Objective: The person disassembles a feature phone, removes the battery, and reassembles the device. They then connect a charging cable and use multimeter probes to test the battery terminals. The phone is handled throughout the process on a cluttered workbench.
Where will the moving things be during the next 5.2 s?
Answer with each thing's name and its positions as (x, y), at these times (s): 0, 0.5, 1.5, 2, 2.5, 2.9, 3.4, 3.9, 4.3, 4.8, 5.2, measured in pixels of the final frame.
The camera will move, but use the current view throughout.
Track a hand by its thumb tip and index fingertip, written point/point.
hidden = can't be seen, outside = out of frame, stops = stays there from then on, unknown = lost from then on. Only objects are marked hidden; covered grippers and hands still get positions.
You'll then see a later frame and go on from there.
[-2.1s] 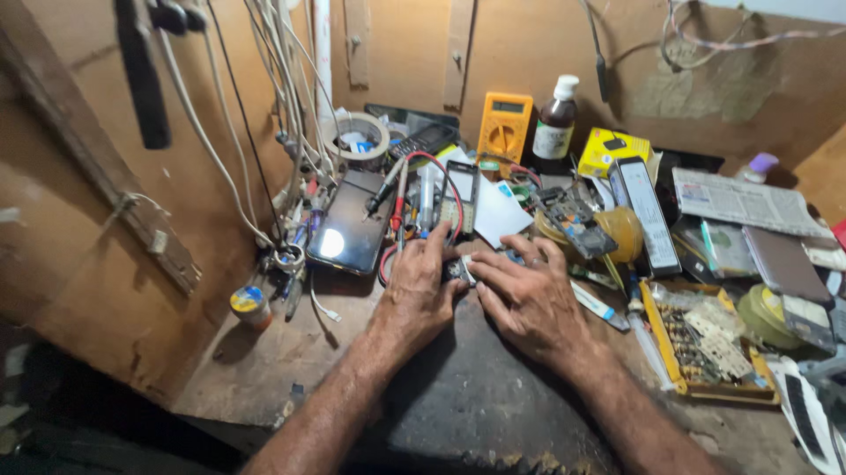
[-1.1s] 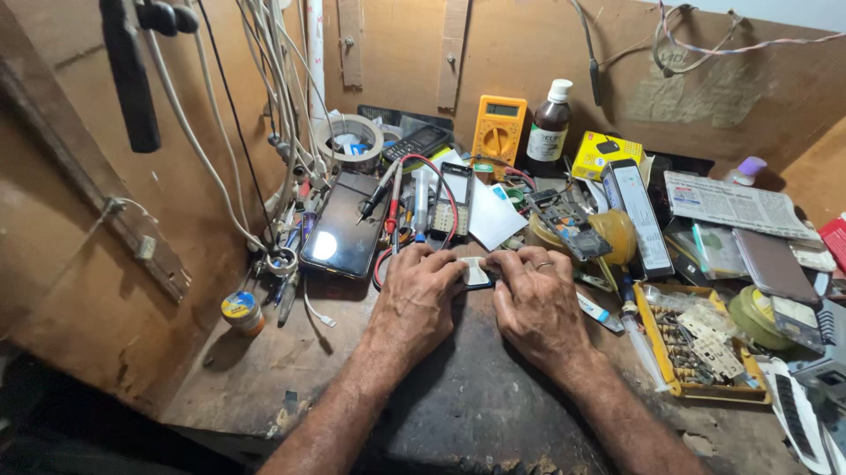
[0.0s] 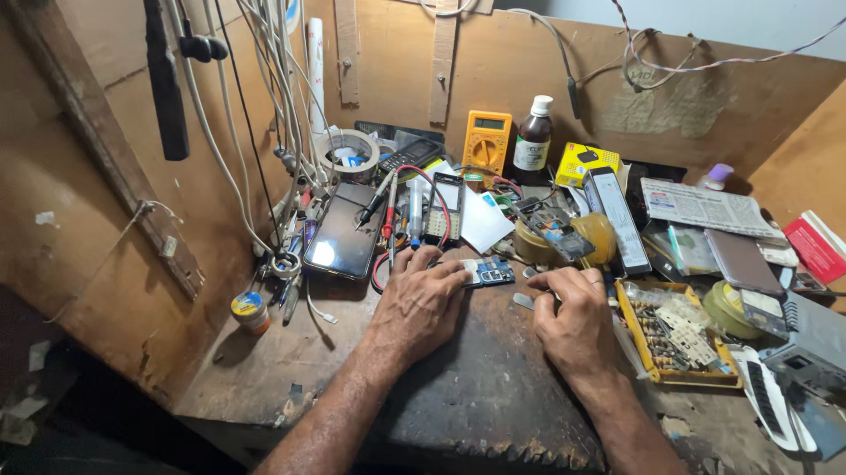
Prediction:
feature phone circuit board: (481, 272) (476, 274) (490, 292) (495, 294) (497, 293) (500, 293) (500, 293) (489, 289) (477, 286) (463, 284) (459, 284)
small metal shield cover: (524, 301) (525, 292) (528, 275) (567, 298) (568, 297) (511, 267) (496, 258) (498, 271) (491, 273) (464, 268) (458, 268)
left hand: (462, 289)/(466, 281) (460, 291)/(455, 248) (479, 318)/(491, 284) (453, 318)/(510, 298) (479, 302)/(495, 250) (499, 273)/(499, 257) (488, 260)/(488, 253) (454, 260)/(454, 240) (437, 277)/(434, 241) stops
right hand: (550, 292)/(535, 283) (520, 298)/(535, 295) (533, 277)/(531, 266) (547, 273)/(543, 251) (539, 269)/(543, 246) (522, 269)/(524, 262) (504, 283)/(505, 264) (502, 283)/(505, 269) (497, 284)/(502, 271) (471, 277)/(476, 263) (464, 275)/(472, 261)

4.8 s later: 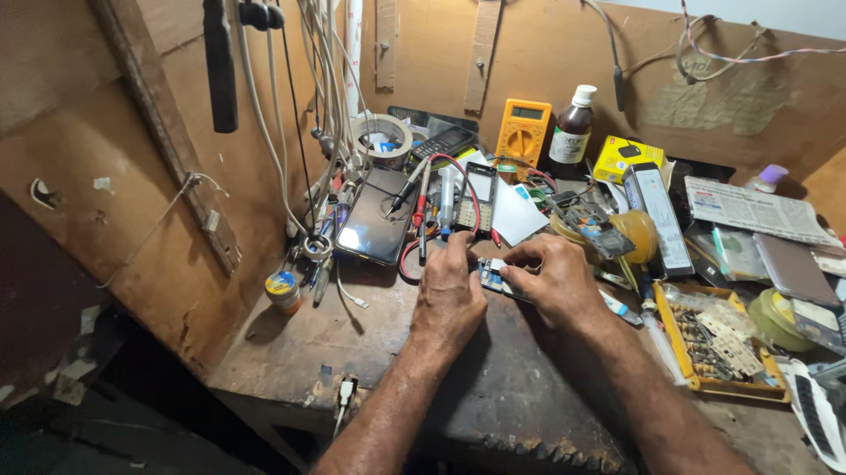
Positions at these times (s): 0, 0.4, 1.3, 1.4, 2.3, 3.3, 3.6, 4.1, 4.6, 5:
right hand: (504, 274)/(510, 260) (497, 271)/(505, 257) (506, 260)/(506, 246) (513, 264)/(511, 251) (503, 287)/(492, 266) (514, 297)/(502, 278) (516, 281)/(507, 264) (515, 280)/(506, 259) (509, 286)/(500, 256) (512, 288)/(506, 261)

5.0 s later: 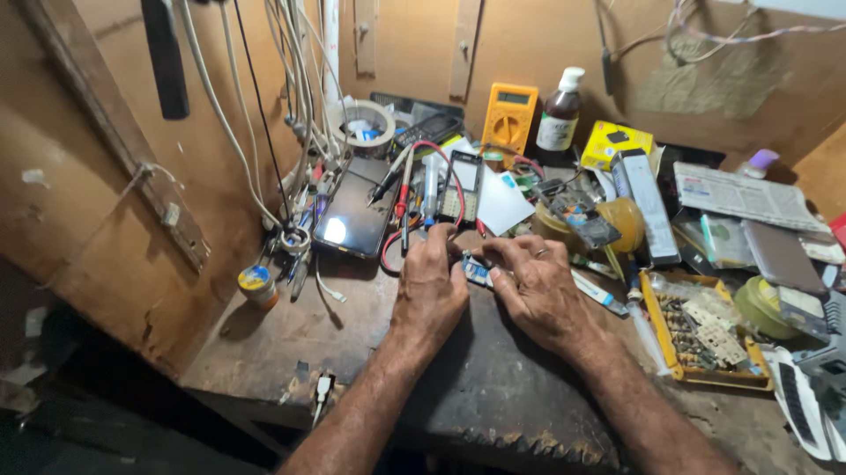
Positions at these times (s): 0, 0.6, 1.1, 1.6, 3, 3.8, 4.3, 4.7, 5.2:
feature phone circuit board: (484, 274) (483, 276) (488, 275) (499, 282) (503, 272) (495, 281) (504, 253) stops
left hand: (455, 264)/(453, 230) (451, 265)/(451, 233) (454, 264)/(454, 230) (451, 266)/(450, 233) (496, 280)/(484, 240) (498, 276)/(494, 261) (491, 256)/(480, 237) (492, 252)/(477, 230) (490, 249)/(483, 233)
right hand: (494, 275)/(488, 248) (499, 275)/(490, 266) (487, 284)/(478, 261) (538, 257)/(521, 250) (559, 242)/(543, 234) (565, 240)/(551, 235) (513, 255)/(527, 233) (496, 274)/(516, 236) (496, 274)/(518, 247)

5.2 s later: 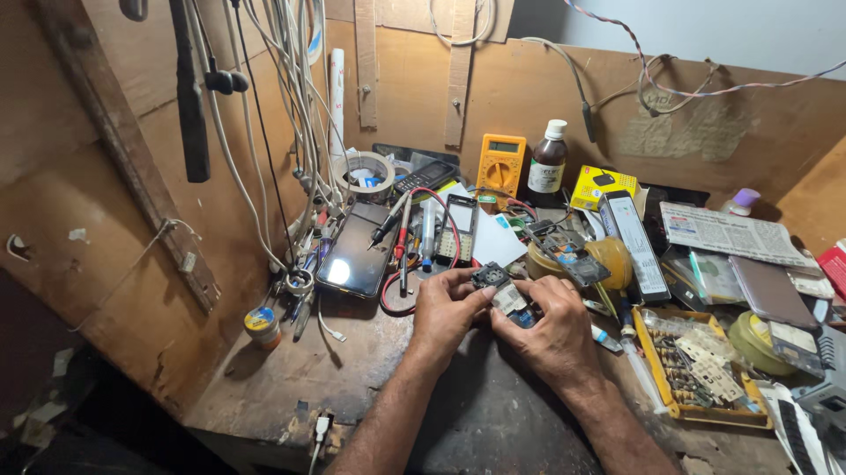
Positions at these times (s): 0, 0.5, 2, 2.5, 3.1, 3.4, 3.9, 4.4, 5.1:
feature phone circuit board: (505, 296) (506, 297) (513, 293) (515, 291) (519, 292) (526, 291) (529, 282) (495, 271) (485, 266)
black phone front housing with keypad: (457, 230) (457, 230) (467, 228) (458, 166) (470, 197) (461, 257) (473, 271) (468, 272) (465, 268)
left hand: (490, 289)/(484, 273) (492, 292)/(482, 275) (479, 218)/(452, 195) (490, 190)/(459, 163) (478, 182)/(481, 182) (430, 223)/(453, 213) (438, 239)/(455, 223) (454, 244)/(457, 221) (453, 243)/(461, 220)
right hand: (496, 314)/(517, 287) (499, 318)/(517, 289) (499, 311)/(529, 283) (502, 309)/(529, 280) (508, 308)/(529, 284) (508, 303)/(532, 288) (509, 293)/(537, 273) (479, 284)/(504, 267) (470, 280)/(499, 260)

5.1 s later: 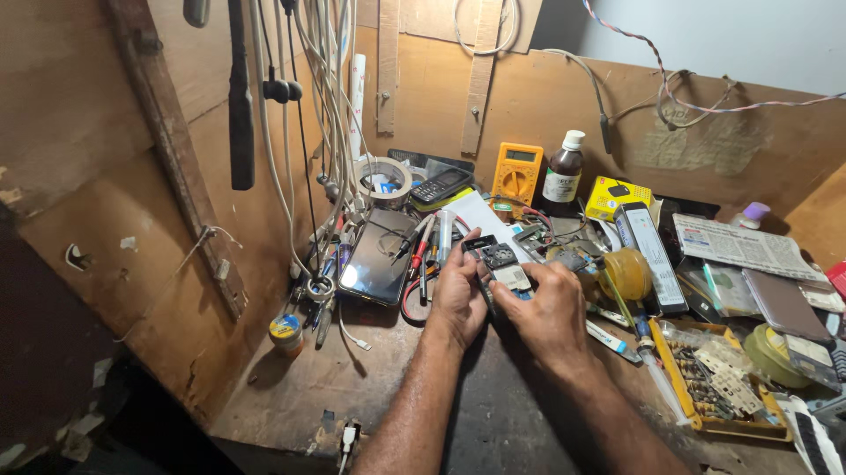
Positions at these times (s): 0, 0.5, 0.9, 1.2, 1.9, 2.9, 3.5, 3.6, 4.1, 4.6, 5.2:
feature phone circuit board: (509, 273) (500, 264) (497, 263) (496, 263) (493, 260) (495, 276) stops
left hand: (472, 248)/(480, 226) (474, 251)/(483, 229) (473, 252)/(484, 229) (477, 254)/(485, 228) (473, 253)/(483, 231) (492, 256)/(493, 241) (494, 256)/(481, 233) (494, 257)/(481, 235) (494, 259)/(481, 235) (501, 263)/(482, 235) (504, 263)/(480, 233)
right hand: (494, 287)/(522, 267) (485, 278)/(509, 261) (483, 279)/(505, 255) (484, 280)/(508, 252) (482, 271)/(507, 249) (532, 294)/(523, 294) (529, 301)/(521, 298) stops

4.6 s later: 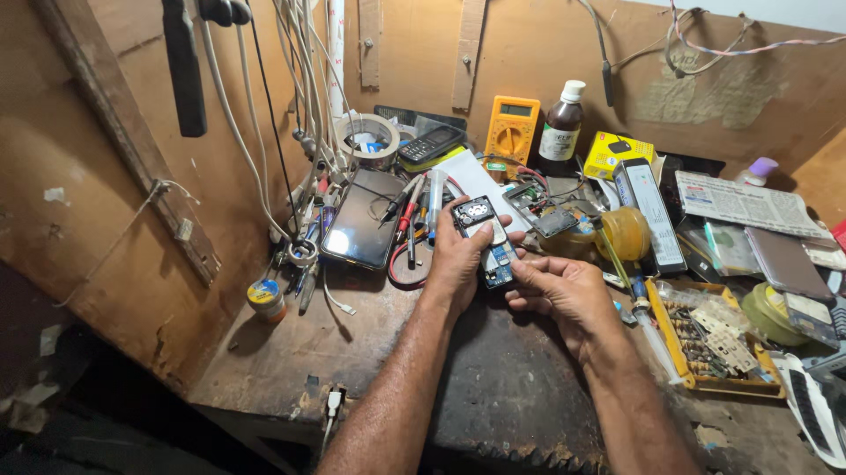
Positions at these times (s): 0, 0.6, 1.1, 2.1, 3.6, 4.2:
left hand: (491, 226)/(470, 196) (494, 226)/(469, 194) (492, 227)/(473, 196) (496, 223)/(481, 194) (459, 209)/(465, 186) (450, 204)/(466, 191)
right hand: (520, 265)/(514, 270) (523, 263)/(513, 266) (513, 269)/(508, 270) (511, 270)/(506, 263) (503, 245)/(507, 249) (522, 241)/(518, 244)

